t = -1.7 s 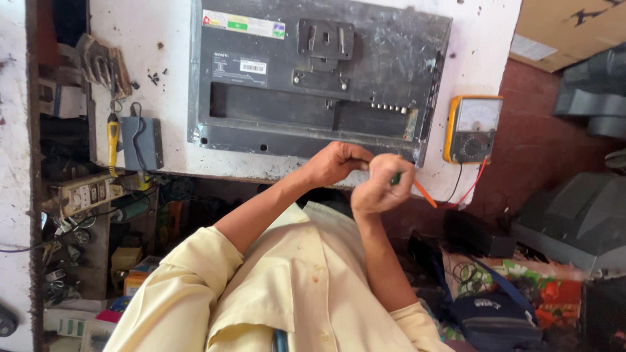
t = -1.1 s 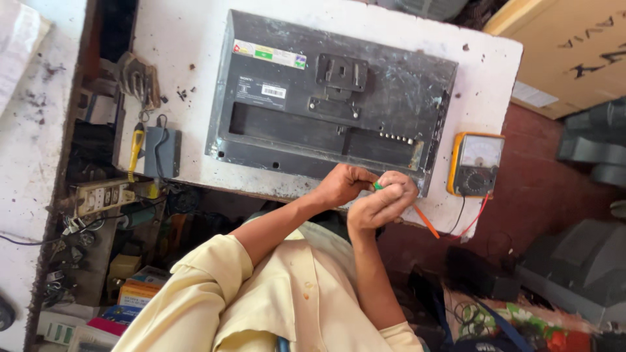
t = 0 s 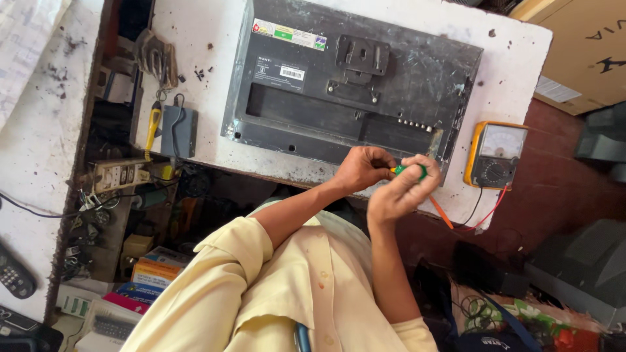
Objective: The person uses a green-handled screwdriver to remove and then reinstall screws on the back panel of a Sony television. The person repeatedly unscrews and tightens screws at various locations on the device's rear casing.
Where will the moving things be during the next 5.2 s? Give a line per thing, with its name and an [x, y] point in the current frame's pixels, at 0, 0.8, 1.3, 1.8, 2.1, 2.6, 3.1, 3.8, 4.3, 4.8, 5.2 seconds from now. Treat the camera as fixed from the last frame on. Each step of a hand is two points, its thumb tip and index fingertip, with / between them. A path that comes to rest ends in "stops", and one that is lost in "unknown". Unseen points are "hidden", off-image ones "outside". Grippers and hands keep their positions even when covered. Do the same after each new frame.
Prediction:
green-handled screwdriver: [399, 170] [400, 175] [386, 178] [391, 182] [404, 177] [402, 178] [402, 180] [403, 174] [404, 179] [409, 176] [413, 178]
right hand: [417, 170]/[408, 168] [405, 176]/[407, 165] [384, 178]/[389, 196] [388, 170]/[389, 189] [395, 174]/[407, 163] [401, 188]/[406, 172] [411, 185]/[408, 173] [406, 182]/[411, 162] [409, 188]/[410, 173] [403, 189]/[425, 161] [393, 175]/[408, 162]

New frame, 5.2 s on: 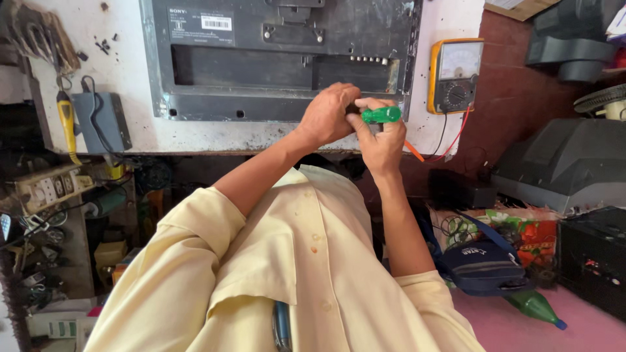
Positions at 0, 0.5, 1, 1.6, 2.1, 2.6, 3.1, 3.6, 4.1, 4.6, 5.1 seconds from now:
green-handled screwdriver: [372, 115] [374, 115] [381, 116] [410, 110] [389, 121] [380, 121] [385, 124] [383, 123] [381, 122] [384, 126] [390, 100]
left hand: [356, 119]/[353, 104] [309, 119]/[302, 104] [322, 124]/[321, 109] [285, 104]/[284, 93] [309, 119]/[310, 104] [332, 126]/[341, 107] [335, 125]/[343, 106] [333, 124]/[342, 106] [334, 125]/[343, 106] [343, 113]/[344, 111] [117, 73]/[125, 70]
right hand: [350, 117]/[362, 99] [354, 116]/[363, 101] [368, 115]/[377, 103] [388, 110]/[408, 100] [374, 121]/[388, 111] [367, 118]/[377, 109] [369, 122]/[382, 113] [368, 121]/[379, 112] [367, 120]/[379, 112] [370, 123]/[382, 116] [368, 97]/[393, 89]

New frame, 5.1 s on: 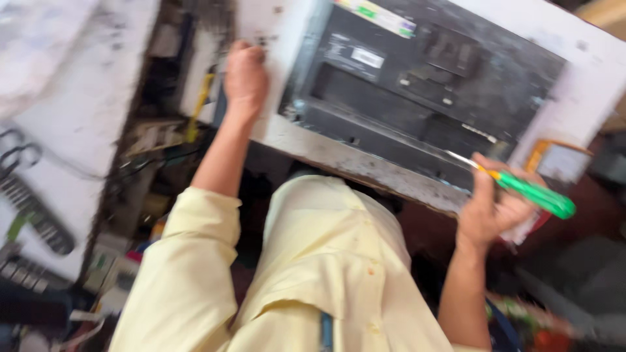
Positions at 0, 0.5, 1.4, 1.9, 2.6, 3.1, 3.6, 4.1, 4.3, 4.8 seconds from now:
green-handled screwdriver: [511, 182] [470, 95] [447, 81] [444, 63] [438, 70] [434, 71] [431, 77] [431, 75] [431, 75] [460, 80]
left hand: [255, 61]/[262, 61] [285, 55]/[282, 58] [416, 90]/[425, 80] [417, 87]/[415, 84] [416, 87]/[415, 78] [395, 91]/[403, 76] [398, 89]/[399, 79] [397, 91]/[398, 82] [399, 92]/[398, 83] [402, 93]/[401, 83]
right hand: [487, 169]/[519, 173] [452, 91]/[471, 86] [432, 83]/[450, 70] [441, 60]/[436, 56] [426, 83]/[461, 45] [414, 75]/[427, 59] [411, 77]/[422, 60] [409, 76]/[419, 58] [415, 80]/[423, 56] [448, 82]/[456, 75]

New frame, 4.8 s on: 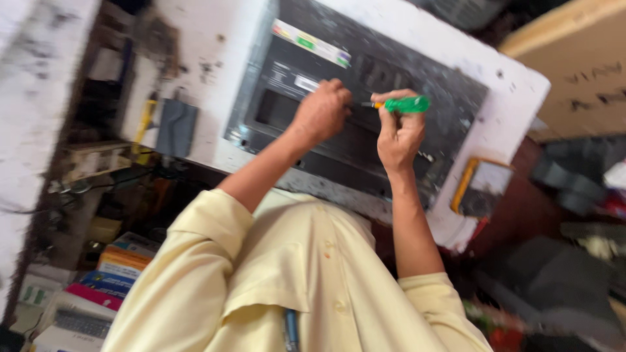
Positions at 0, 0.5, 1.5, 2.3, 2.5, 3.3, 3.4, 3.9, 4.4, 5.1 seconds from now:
green-handled screwdriver: [393, 105] [425, 125] [410, 126] [417, 118] [414, 120] [415, 121] [415, 115] [413, 124] [408, 119] [410, 119]
left hand: [347, 113]/[345, 104] [353, 100]/[334, 102] [349, 97]/[335, 98] [396, 126]/[398, 116] [392, 126]/[393, 112] [383, 126]/[384, 120] [382, 127]/[383, 121] [381, 126]/[381, 121] stops
right hand: [384, 106]/[389, 100] [411, 121]/[425, 118] [435, 108]/[423, 109] [409, 130]/[450, 95] [395, 118]/[411, 107] [392, 115]/[408, 102] [393, 120]/[408, 102] [390, 119]/[403, 111] [389, 119]/[401, 105] [390, 118]/[402, 104]

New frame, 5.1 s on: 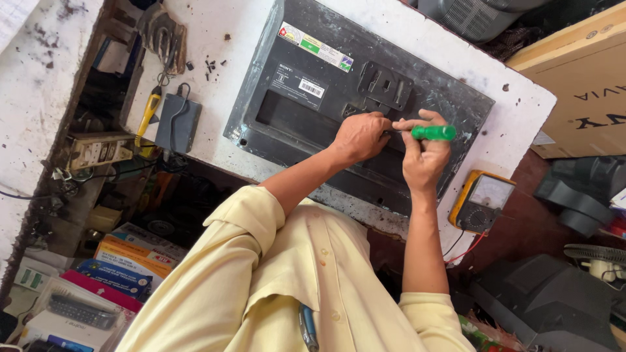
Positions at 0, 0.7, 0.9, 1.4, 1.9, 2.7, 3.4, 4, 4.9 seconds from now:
green-handled screwdriver: [421, 132] [440, 127] [491, 136] [489, 145] [436, 109] [436, 108] [375, 143] [383, 127] [393, 129]
black wall-mount bracket: [384, 87] [384, 87] [384, 87] [384, 87] [384, 87] [402, 101] [402, 95] stops
left hand: [388, 139]/[388, 131] [394, 137]/[388, 130] [385, 118]/[379, 112] [221, 59]/[228, 50] [348, 80]/[338, 77] [383, 98]/[372, 95] [397, 87]/[399, 77] [401, 75]/[399, 70] [403, 69]/[400, 64]
right hand: [401, 130]/[414, 117] [422, 126]/[442, 113] [469, 132]/[499, 124] [470, 131]/[479, 137] [419, 101]/[427, 102] [424, 94]/[426, 99] [383, 147]/[367, 133] [394, 131]/[386, 114] [406, 129]/[392, 115]

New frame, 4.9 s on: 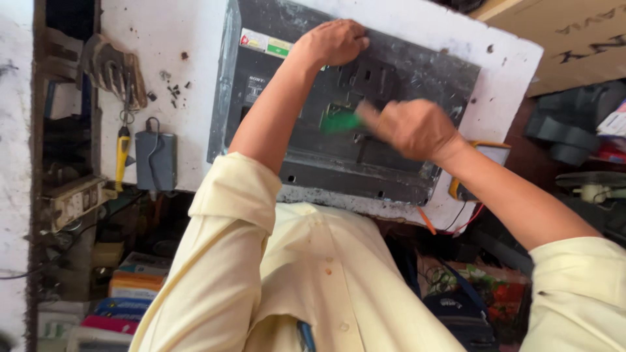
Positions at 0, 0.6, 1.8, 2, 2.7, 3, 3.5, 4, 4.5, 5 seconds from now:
green-handled screwdriver: [364, 117] [355, 128] [408, 141] [401, 125] [417, 94] [421, 93] [410, 123] [362, 145] [364, 124] [449, 53]
black wall-mount bracket: [367, 78] [367, 78] [367, 78] [367, 78] [367, 78] [367, 78] [367, 78] [367, 78] [397, 78] [408, 84]
left hand: [363, 40]/[359, 32] [361, 43]/[357, 37] [349, 52]/[347, 44] [346, 49]/[345, 43] [345, 45]/[343, 41] [344, 45]/[342, 40] [344, 44]/[343, 39] [345, 38]/[345, 33] [352, 44]/[356, 32] [350, 50]/[351, 46]
right hand: [377, 114]/[359, 103] [377, 123]/[360, 109] [430, 139]/[418, 138] [430, 109]/[423, 101] [434, 103]/[426, 94] [433, 103]/[431, 94] [433, 113]/[434, 115] [384, 136]/[379, 129] [382, 118]/[377, 104] [445, 63]/[448, 65]

